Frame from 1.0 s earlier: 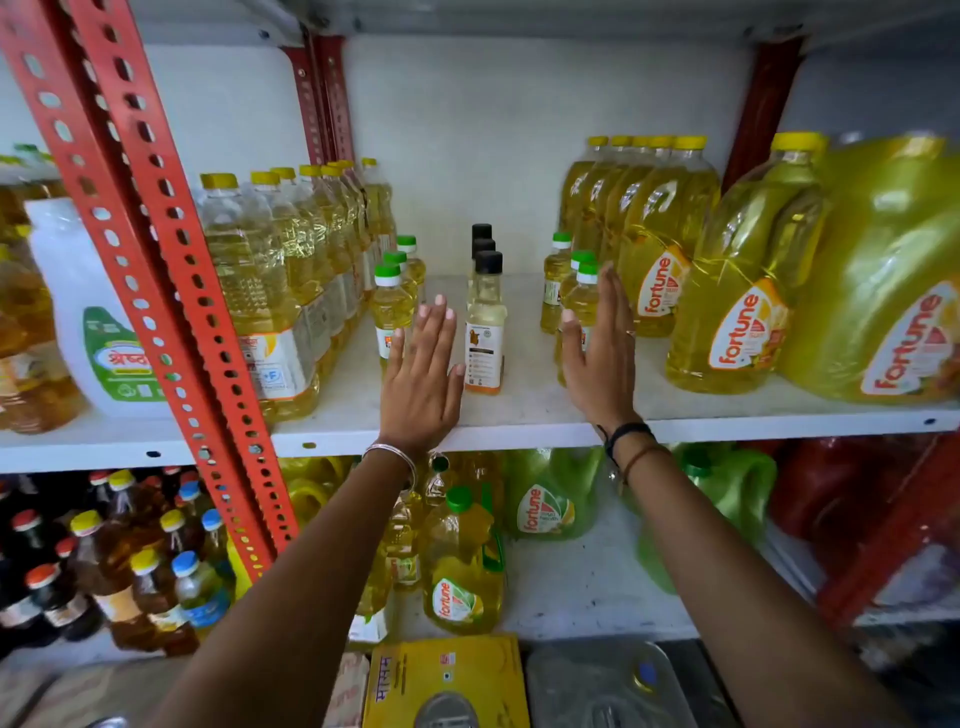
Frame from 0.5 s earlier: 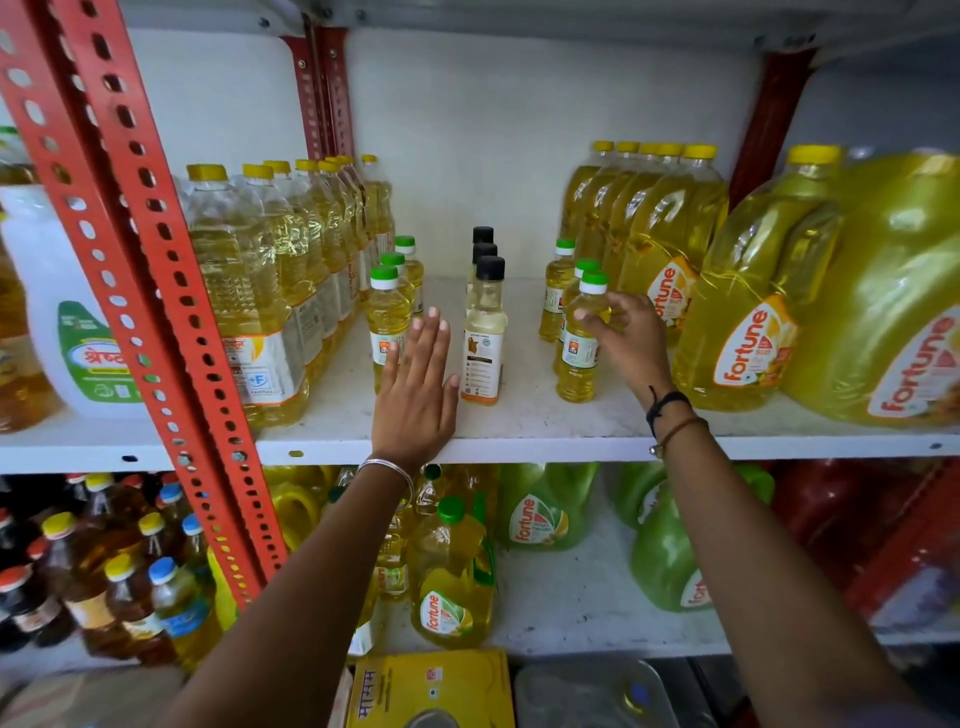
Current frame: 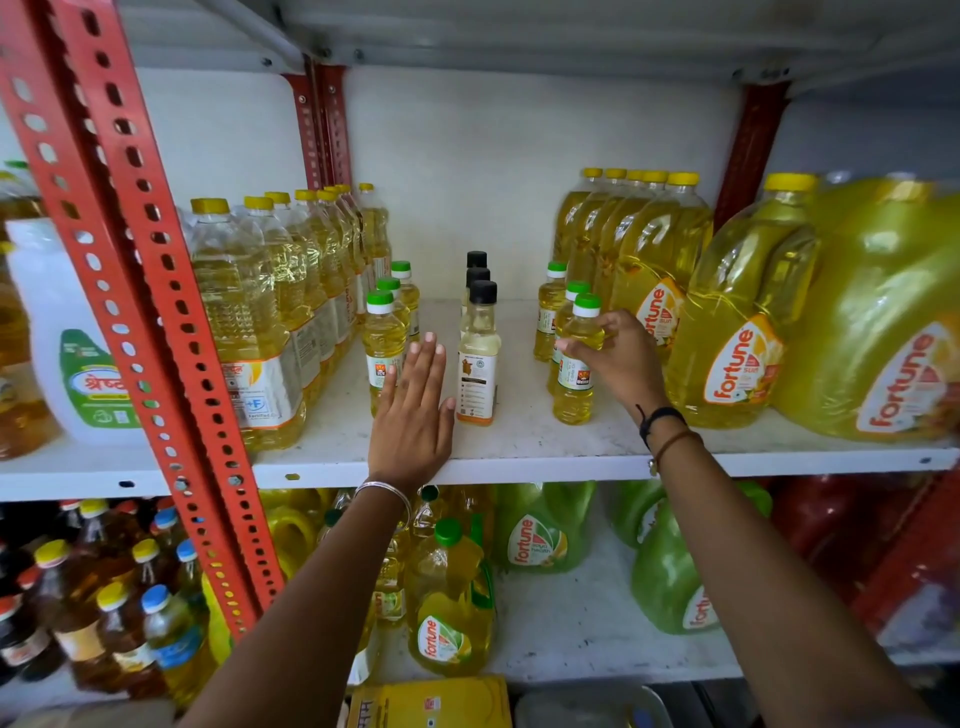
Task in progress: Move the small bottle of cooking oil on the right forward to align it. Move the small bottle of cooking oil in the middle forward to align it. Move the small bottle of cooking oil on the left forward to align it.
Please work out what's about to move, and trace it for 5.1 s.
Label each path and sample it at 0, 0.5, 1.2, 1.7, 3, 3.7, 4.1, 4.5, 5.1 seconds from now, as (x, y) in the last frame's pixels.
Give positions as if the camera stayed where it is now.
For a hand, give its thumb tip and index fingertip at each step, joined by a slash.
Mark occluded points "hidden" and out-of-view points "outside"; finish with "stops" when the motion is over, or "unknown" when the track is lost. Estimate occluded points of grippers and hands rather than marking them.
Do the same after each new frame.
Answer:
small green-capped oil bottle: (578, 360) (581, 366) (597, 387) stops
small black-capped oil bottle: (477, 357) (477, 357) (477, 357) (477, 357) (480, 366) (480, 384) (474, 376) stops
left hand: (450, 393)/(437, 345) (450, 393)/(436, 344) (450, 392)/(436, 344) (408, 396)/(394, 346) (405, 396)/(394, 345) (406, 396)/(394, 346) (315, 364)/(295, 303) (265, 350)/(248, 290) (266, 352)/(248, 294)
right hand: (557, 339)/(589, 324) (563, 349)/(585, 327) (574, 364)/(615, 333) (484, 328)/(505, 304) (464, 326)/(485, 326) (464, 344)/(490, 338) (439, 327)/(472, 308) (370, 337)/(400, 299) (350, 337)/(372, 326)

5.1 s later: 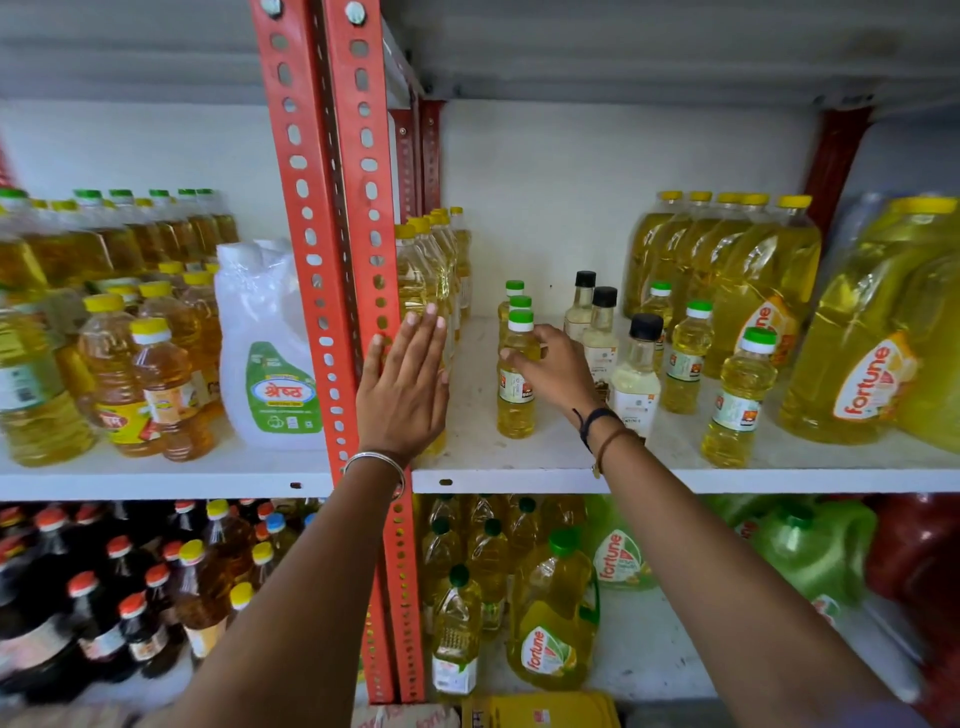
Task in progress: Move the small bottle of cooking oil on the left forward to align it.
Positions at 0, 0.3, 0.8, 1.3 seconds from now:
small green-capped oil bottle: (518, 375) (516, 376) (520, 393) (520, 399)
right hand: (500, 351)/(514, 341) (496, 358)/(512, 339) (501, 370)/(520, 350) (499, 375)/(518, 353)

